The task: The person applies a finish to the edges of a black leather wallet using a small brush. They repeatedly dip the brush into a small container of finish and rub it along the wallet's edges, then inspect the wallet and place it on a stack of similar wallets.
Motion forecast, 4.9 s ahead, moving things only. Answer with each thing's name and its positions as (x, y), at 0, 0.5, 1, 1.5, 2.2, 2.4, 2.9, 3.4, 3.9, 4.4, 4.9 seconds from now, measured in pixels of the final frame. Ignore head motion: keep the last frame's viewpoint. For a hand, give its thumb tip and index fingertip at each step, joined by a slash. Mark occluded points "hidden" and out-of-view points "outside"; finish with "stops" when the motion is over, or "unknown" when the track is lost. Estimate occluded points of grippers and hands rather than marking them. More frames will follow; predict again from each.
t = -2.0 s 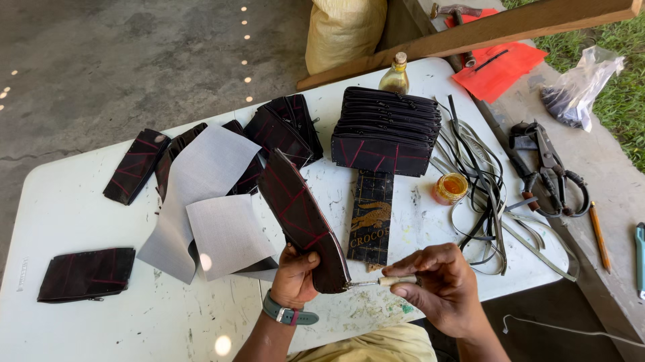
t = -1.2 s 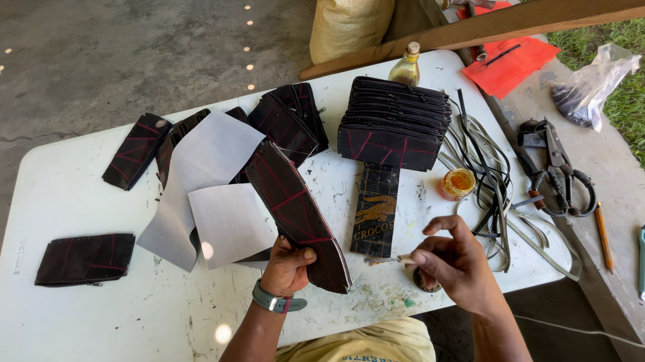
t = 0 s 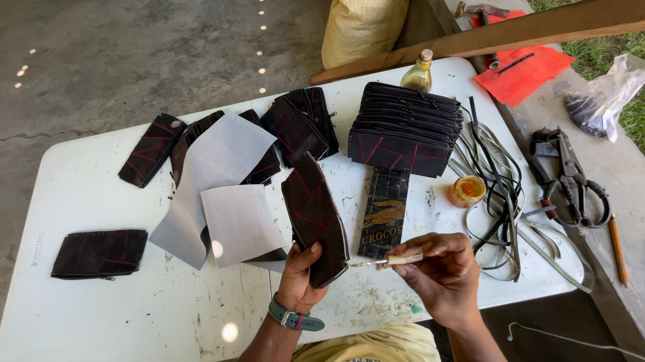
black leather wallet with red stitching: (315, 219) (322, 227) (324, 225) (318, 214) (319, 211) (324, 210) (317, 209) (276, 211) (310, 244) (357, 236) (377, 241)
small wooden-handled brush tool: (387, 261) (394, 235) (383, 258) (384, 279) (394, 279) (380, 290) (383, 294) (461, 240) (453, 230) stops
left hand: (316, 247)/(320, 228) (318, 247)/(320, 240) (319, 245)/(325, 241) (317, 245)/(324, 229) (320, 245)/(327, 228) (325, 243)/(330, 225) (320, 242)/(325, 223) (294, 242)/(288, 215) (318, 248)/(315, 231) (350, 241)/(349, 217) (364, 248)/(372, 220)
right hand: (402, 271)/(429, 253) (406, 242)/(421, 244) (395, 263)/(406, 268) (401, 287)/(430, 255) (417, 285)/(438, 258) (402, 294)/(420, 272) (407, 302)/(421, 284) (467, 245)/(483, 230) (458, 210)/(473, 187) (466, 230)/(482, 201) (421, 292)/(429, 222)

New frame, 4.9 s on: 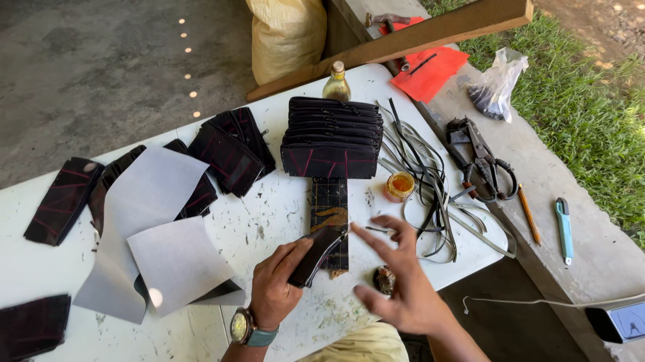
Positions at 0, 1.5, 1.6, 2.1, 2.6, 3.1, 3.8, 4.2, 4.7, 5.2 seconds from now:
black leather wallet with red stitching: (316, 254) (314, 258) (314, 259) (313, 257) (306, 266) (310, 265) (311, 261) (274, 265) (294, 273) (314, 278)
left hand: (306, 263)/(307, 236) (301, 268)/(304, 241) (300, 269)/(305, 242) (297, 268)/(302, 241) (307, 277)/(303, 250) (301, 277)/(303, 248) (295, 273)/(300, 246) (280, 272)/(264, 259) (291, 270)/(288, 237) (314, 275)/(317, 239)
right hand: (360, 298)/(358, 228) (344, 296)/(329, 253) (339, 307)/(320, 272) (335, 319)/(316, 286) (356, 285)/(335, 253) (346, 298)/(329, 267) (360, 292)/(343, 276) (395, 201)/(400, 180) (411, 227)/(413, 197) (376, 265)/(362, 207)

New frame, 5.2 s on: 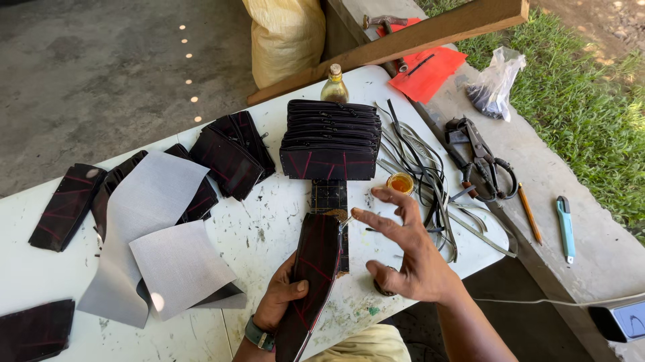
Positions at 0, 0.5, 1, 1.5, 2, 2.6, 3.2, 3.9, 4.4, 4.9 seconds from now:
black leather wallet with red stitching: (310, 284) (307, 281) (314, 293) (304, 280) (301, 277) (309, 277) (308, 257) (302, 261) (292, 265) (306, 248)
left hand: (310, 281)/(314, 244) (306, 277)/(315, 247) (308, 286)/(320, 256) (296, 283)/(305, 256) (297, 282)/(304, 252) (305, 283)/(313, 250) (305, 266)/(310, 239) (298, 273)/(305, 244) (291, 273)/(293, 248) (306, 259)/(309, 233)
right hand: (371, 272)/(356, 214) (348, 312)/(329, 272) (355, 273)/(344, 236) (408, 204)/(407, 183) (403, 206)/(401, 194) (370, 283)/(337, 241) (338, 336)/(313, 283) (370, 246)/(357, 224) (395, 215)/(398, 195) (369, 337)/(346, 289)

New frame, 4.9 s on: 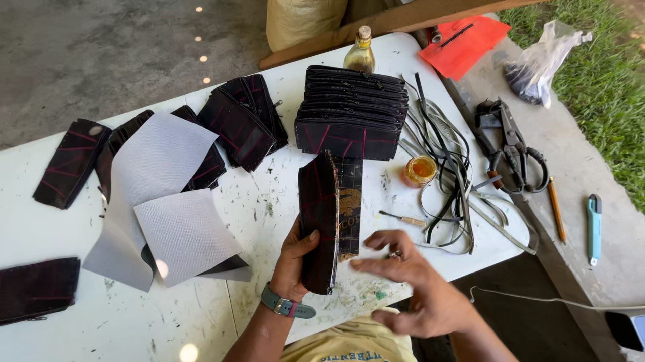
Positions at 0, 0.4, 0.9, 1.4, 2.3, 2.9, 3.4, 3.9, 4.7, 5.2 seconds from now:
black leather wallet with red stitching: (319, 221) (314, 223) (314, 239) (314, 251) (321, 266) (313, 232) (301, 230) (288, 225) (301, 213) (293, 213)
left hand: (318, 232)/(324, 206) (313, 236)/(319, 208) (310, 250)/(316, 219) (311, 259)/(319, 225) (314, 278)/(324, 240) (310, 236)/(318, 218) (294, 240)/(304, 220) (283, 249)/(292, 224) (299, 229)/(301, 226) (289, 224)/(285, 223)
right hand: (380, 318)/(360, 267) (352, 303)/(332, 264) (357, 277)/(339, 244) (357, 270)/(343, 236) (372, 244)/(360, 199) (349, 295)/(319, 254) (407, 214)/(415, 183) (417, 195)/(423, 174) (353, 272)/(344, 229) (422, 186)/(420, 169)

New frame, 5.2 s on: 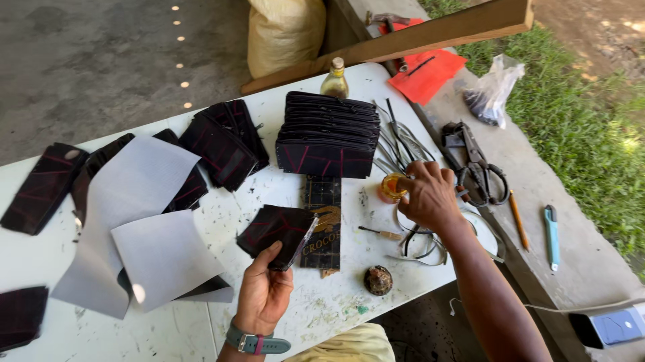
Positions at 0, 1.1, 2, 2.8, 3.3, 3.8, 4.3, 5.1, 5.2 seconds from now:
black leather wallet with red stitching: (277, 235) (282, 232) (277, 236) (275, 241) (249, 301) (222, 327) (229, 337) (214, 335) (230, 319)
left hand: (273, 247)/(270, 246) (283, 241)/(282, 244) (286, 243)/(282, 240) (274, 260)/(274, 242) (225, 302)/(244, 295) (228, 294)/(236, 309) (238, 311)/(244, 316) (223, 308)/(230, 308) (221, 299)/(243, 291)
right hand: (400, 202)/(397, 185) (329, 278)/(313, 247) (333, 279)/(313, 262) (394, 209)/(392, 178) (404, 211)/(404, 187) (402, 326)/(342, 280) (360, 329)/(325, 284) outside/(349, 338) (397, 333)/(369, 309)

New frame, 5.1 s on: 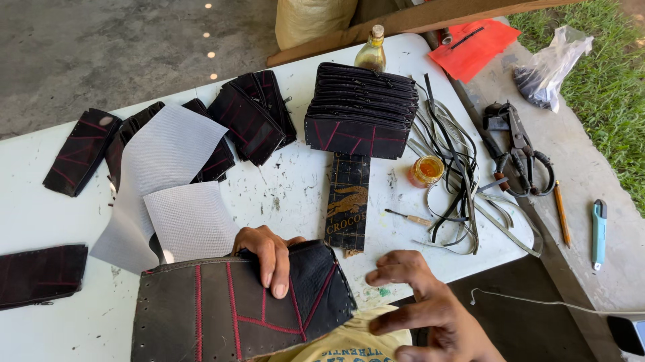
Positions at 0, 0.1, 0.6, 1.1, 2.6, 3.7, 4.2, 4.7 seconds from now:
black leather wallet with red stitching: (242, 307) (258, 293) (330, 278) (330, 277) (317, 270) (329, 275) (309, 262) (322, 266)
left hand: (251, 282)/(257, 282) (250, 272)/(271, 267) (319, 305)/(326, 289) (317, 316)/(323, 286) (322, 296)/(312, 262) (318, 298)/(326, 285) (322, 296)/(325, 287) (330, 299)/(332, 286)
right hand: (401, 355)/(376, 324) (427, 326)/(399, 298) (397, 262)/(375, 223) (378, 259)/(365, 213) (374, 288)/(357, 250) (412, 180)/(433, 146) (428, 185)/(429, 172) (399, 261)/(350, 218)

